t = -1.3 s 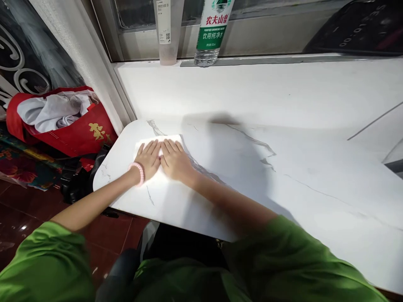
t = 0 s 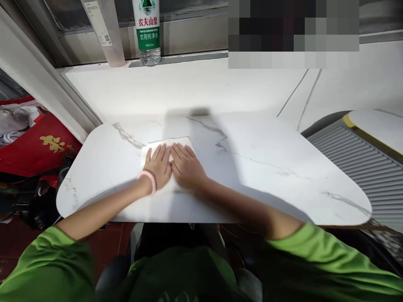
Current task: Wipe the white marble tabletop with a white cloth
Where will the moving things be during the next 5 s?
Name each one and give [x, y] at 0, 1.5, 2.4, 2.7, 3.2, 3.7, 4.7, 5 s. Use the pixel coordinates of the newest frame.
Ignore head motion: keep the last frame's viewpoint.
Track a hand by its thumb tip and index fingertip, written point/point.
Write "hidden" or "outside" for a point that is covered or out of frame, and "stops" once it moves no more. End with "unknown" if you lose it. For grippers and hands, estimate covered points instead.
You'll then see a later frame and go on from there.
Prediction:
white cloth: [169, 164] [213, 186] [217, 138] [257, 182] [288, 156] [263, 124] [235, 150] [222, 125]
left hand: [168, 162]/[168, 148] [217, 182]/[217, 164] [220, 134]/[218, 123] [268, 178]/[258, 156] [295, 156]/[287, 139] [269, 118]/[267, 110] [239, 147]/[241, 135] [224, 119]/[225, 111]
right hand: [172, 161]/[170, 148] [223, 182]/[216, 164] [223, 133]/[218, 124] [270, 175]/[257, 157] [299, 154]/[286, 140] [272, 119]/[266, 110] [245, 147]/[241, 135] [229, 119]/[224, 112]

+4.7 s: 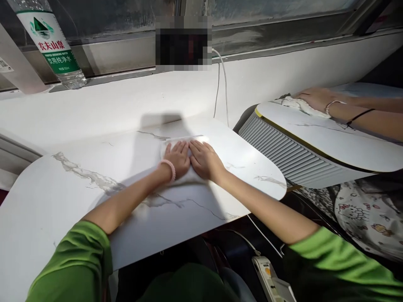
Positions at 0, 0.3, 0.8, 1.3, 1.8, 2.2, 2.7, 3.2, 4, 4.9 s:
white cloth: [185, 159] [171, 137] [173, 182] [153, 173] [144, 149] [146, 182] [135, 195] [121, 155] [115, 224] [86, 190]
left hand: [187, 157]/[187, 145] [170, 132]/[171, 124] [172, 179]/[171, 162] [150, 169]/[150, 156] [141, 144]/[142, 135] [142, 179]/[141, 164] [130, 191]/[133, 174] [116, 151]/[119, 142] [110, 214]/[113, 194] [82, 188]/[88, 173]
right hand: [191, 155]/[187, 144] [175, 131]/[170, 125] [176, 178]/[172, 162] [154, 169]/[151, 155] [144, 145]/[143, 135] [145, 180]/[142, 164] [134, 194]/[132, 174] [119, 153]/[119, 141] [113, 219]/[111, 195] [85, 190]/[85, 173]

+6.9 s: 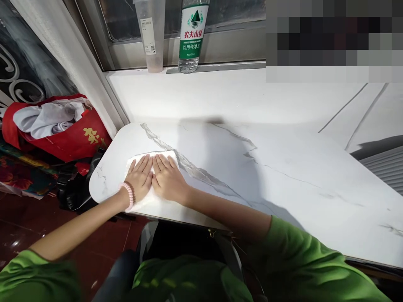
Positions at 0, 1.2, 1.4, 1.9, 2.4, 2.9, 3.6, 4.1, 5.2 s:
white cloth: [151, 179] [204, 202] [211, 174] [215, 135] [245, 184] [252, 156] [260, 161] [349, 211] [294, 147]
left hand: [150, 173]/[152, 159] [205, 196]/[208, 177] [211, 166]/[214, 153] [215, 129]/[215, 121] [254, 180]/[248, 161] [257, 150]/[254, 139] [267, 154]/[261, 141] [373, 209]/[354, 181] [307, 140]/[300, 131]
right hand: [153, 175]/[153, 159] [207, 200]/[203, 178] [215, 170]/[212, 155] [219, 131]/[216, 122] [257, 180]/[246, 164] [260, 152]/[251, 141] [269, 156]/[261, 144] [377, 212]/[350, 186] [310, 143]/[301, 131]

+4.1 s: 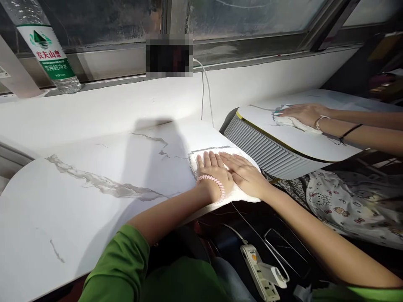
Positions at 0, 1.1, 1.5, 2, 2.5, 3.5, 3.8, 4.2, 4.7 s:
white cloth: [222, 174] [188, 140] [188, 188] [171, 154] [160, 141] [142, 153] [141, 145] [143, 174] [120, 187]
left hand: [227, 170]/[217, 154] [190, 134]/[187, 128] [192, 181]/[188, 165] [169, 148]/[168, 139] [159, 136]/[159, 129] [139, 148]/[137, 139] [137, 140]/[135, 132] [139, 170]/[138, 156] [116, 185]/[117, 170]
right hand: [230, 170]/[218, 157] [193, 136]/[188, 128] [194, 182]/[187, 166] [172, 148]/[167, 140] [163, 137]/[159, 130] [141, 149]/[138, 139] [139, 140]/[136, 132] [143, 171]/[141, 157] [122, 185]/[118, 170]

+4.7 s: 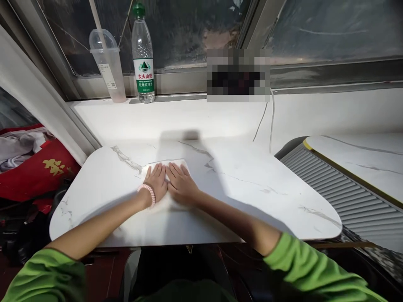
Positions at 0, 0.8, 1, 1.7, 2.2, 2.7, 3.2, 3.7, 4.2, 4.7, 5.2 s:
white cloth: [165, 183] [154, 169] [157, 195] [139, 157] [135, 180] [104, 216] [115, 158] [111, 185] [135, 176] [146, 159] [180, 216]
left hand: [163, 180]/[164, 167] [152, 167]/[152, 156] [154, 192]/[154, 177] [136, 154]/[137, 146] [132, 180]/[133, 166] [97, 214]/[103, 194] [110, 156]/[114, 149] [108, 185]/[112, 172] [132, 176]/[135, 164] [143, 157]/[145, 148] [180, 212]/[180, 192]
right hand: [169, 181]/[166, 167] [156, 169]/[153, 158] [158, 195]/[155, 178] [139, 155]/[138, 147] [133, 182]/[132, 168] [98, 219]/[101, 196] [111, 158]/[114, 150] [112, 185]/[113, 172] [135, 177]/[134, 165] [147, 158]/[145, 150] [182, 215]/[178, 193]

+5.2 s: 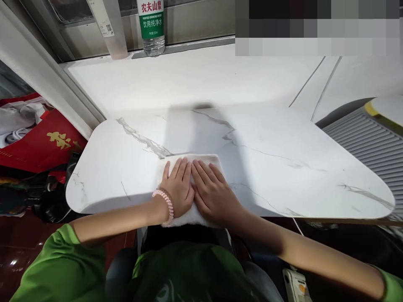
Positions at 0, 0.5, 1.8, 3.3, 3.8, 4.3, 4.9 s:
white cloth: [190, 190] [181, 127] [219, 122] [228, 140] [229, 139] [260, 168] [293, 136]
left hand: [190, 186]/[191, 166] [178, 124]/[181, 115] [218, 116]/[217, 107] [229, 133]/[227, 122] [230, 133]/[226, 122] [277, 160]/[265, 143] [308, 131]/[292, 118]
right hand: [193, 189]/[189, 167] [184, 125]/[182, 116] [222, 117]/[216, 108] unknown

